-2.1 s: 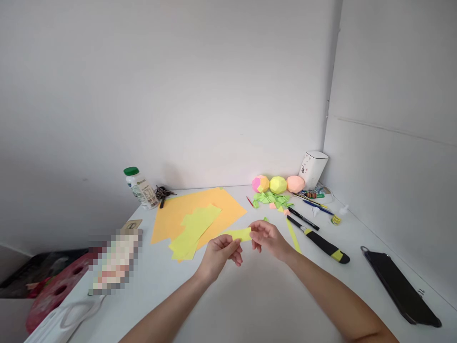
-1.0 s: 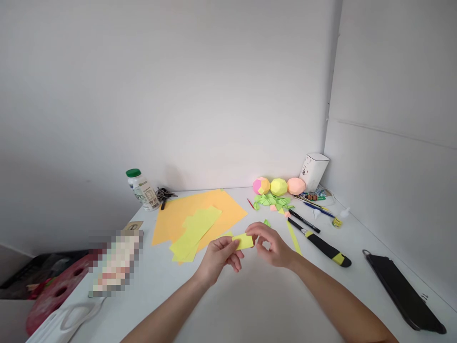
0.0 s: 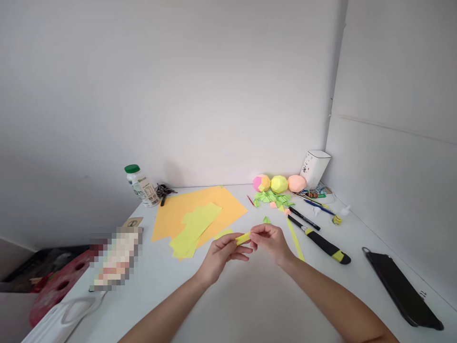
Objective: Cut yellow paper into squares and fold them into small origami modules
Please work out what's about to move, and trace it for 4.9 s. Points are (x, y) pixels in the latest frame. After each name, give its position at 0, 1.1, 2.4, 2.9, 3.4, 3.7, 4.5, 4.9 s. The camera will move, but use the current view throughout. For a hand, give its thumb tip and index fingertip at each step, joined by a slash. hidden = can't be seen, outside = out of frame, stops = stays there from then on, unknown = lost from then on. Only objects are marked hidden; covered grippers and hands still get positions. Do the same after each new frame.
small yellow paper square: (243, 238) (246, 240) (249, 245) (246, 242) (242, 244) (244, 243) stops
left hand: (239, 240)/(245, 236) (243, 242)/(250, 240) (247, 249)/(244, 264) (244, 244)/(240, 256) (245, 249)/(241, 250) (246, 247)/(243, 250) (245, 239)/(241, 244) (246, 241)/(243, 247)
right hand: (252, 235)/(253, 236) (251, 236)/(255, 237) (252, 251)/(254, 254) (250, 245)/(249, 246) (244, 247)/(246, 249) (246, 246)/(248, 249) stops

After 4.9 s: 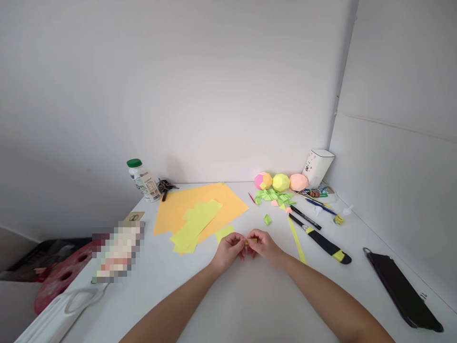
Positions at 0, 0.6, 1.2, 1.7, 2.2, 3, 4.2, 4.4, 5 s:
small yellow paper square: (247, 240) (246, 239) (249, 231) (247, 236) (243, 237) (248, 244) (248, 239) (246, 237) (245, 235)
left hand: (247, 238)/(244, 243) (242, 236)/(239, 241) (236, 227)/(239, 233) (242, 236)/(242, 234) (244, 239)/(243, 233) (247, 249)/(248, 240) (249, 240)/(245, 245) (245, 235)/(246, 243) (242, 233)/(241, 238)
right hand: (247, 242)/(249, 243) (253, 237)/(256, 240) (252, 231)/(252, 235) (246, 241)/(242, 234) (248, 238)/(243, 236) (248, 237)/(251, 245) (251, 231)/(253, 234) (250, 232)/(250, 234) (249, 232)/(249, 238)

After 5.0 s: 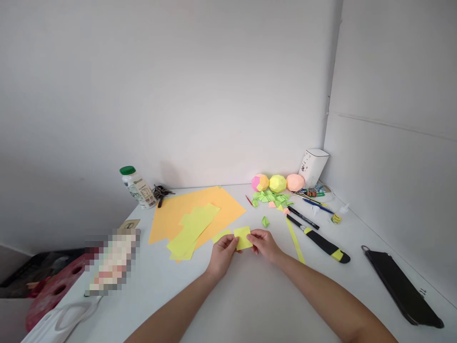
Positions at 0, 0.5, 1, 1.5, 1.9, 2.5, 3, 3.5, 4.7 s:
small yellow paper square: (243, 238) (242, 240) (243, 240) (242, 247) (244, 246) (243, 247) (246, 247) (249, 255) (256, 249)
left hand: (239, 237)/(238, 242) (238, 236)/(237, 240) (240, 239)/(240, 242) (240, 243)/(240, 242) (242, 240)/(241, 245) (234, 247)/(236, 250) (245, 248)/(246, 253) (246, 255)/(252, 262) (235, 247)/(242, 251)
right hand: (247, 236)/(247, 242) (247, 237)/(247, 242) (248, 235)/(248, 240) (249, 239)/(246, 244) (245, 243)/(245, 243) (259, 242)/(262, 246) (255, 247)/(257, 252) (257, 252)/(255, 257) (264, 246)/(268, 251)

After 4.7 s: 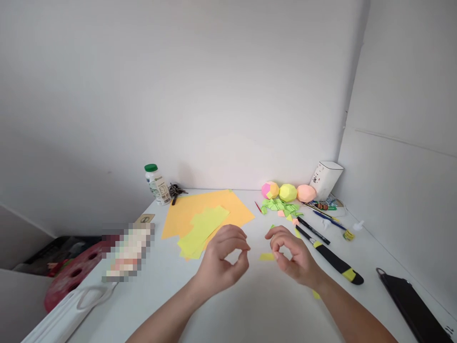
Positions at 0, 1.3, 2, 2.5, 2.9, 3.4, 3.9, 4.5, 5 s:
small yellow paper square: (267, 256) (265, 251) (262, 245) (266, 255) (270, 251) (261, 241) (263, 239) stops
left hand: (247, 252)/(254, 256) (250, 244)/(254, 242) (252, 241)/(261, 237) (261, 247)/(260, 236) (265, 248)/(261, 258) (255, 237)/(254, 244) (255, 236)/(255, 247) (253, 236)/(251, 246) (257, 239)/(261, 243)
right hand: (275, 254)/(278, 259) (270, 246)/(268, 249) (268, 258)/(260, 241) (272, 243)/(268, 247) (276, 236)/(271, 238) (269, 239)/(269, 242) (272, 235)/(270, 241) stops

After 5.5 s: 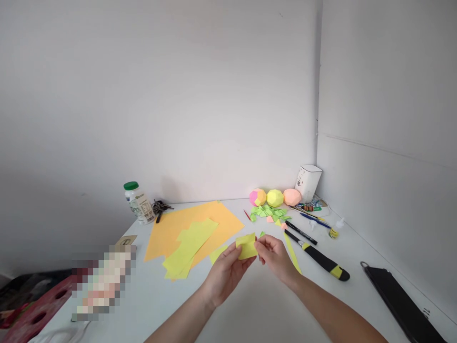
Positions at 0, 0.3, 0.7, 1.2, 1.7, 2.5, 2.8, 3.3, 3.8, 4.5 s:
left hand: (242, 244)/(252, 238) (241, 241)/(253, 236) (238, 241)/(252, 236) (237, 241)/(250, 235) (236, 241)/(249, 235) (233, 238)/(244, 233) (233, 237)/(245, 234) (235, 238)/(245, 235) (236, 239)/(248, 236) (240, 244)/(250, 237)
right hand: (255, 242)/(258, 252) (256, 249)/(251, 246) (254, 263)/(238, 248) (262, 253)/(245, 234) (261, 251)/(246, 233) (257, 258)/(240, 248) (257, 258)/(240, 248) (258, 258)/(240, 249) (257, 251)/(247, 246) (256, 252)/(250, 252)

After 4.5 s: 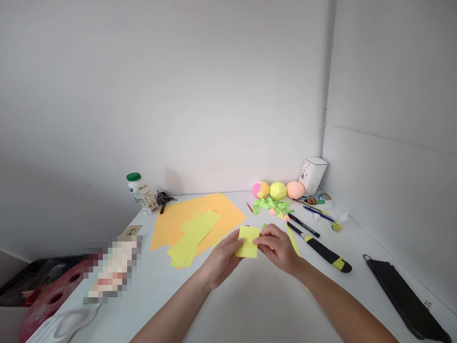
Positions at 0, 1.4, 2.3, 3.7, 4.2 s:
left hand: (245, 236)/(254, 229) (244, 234)/(244, 244) (242, 233)/(243, 244) (247, 240)/(244, 237) (249, 245)/(252, 229)
right hand: (260, 243)/(254, 244) (258, 234)/(259, 242) stops

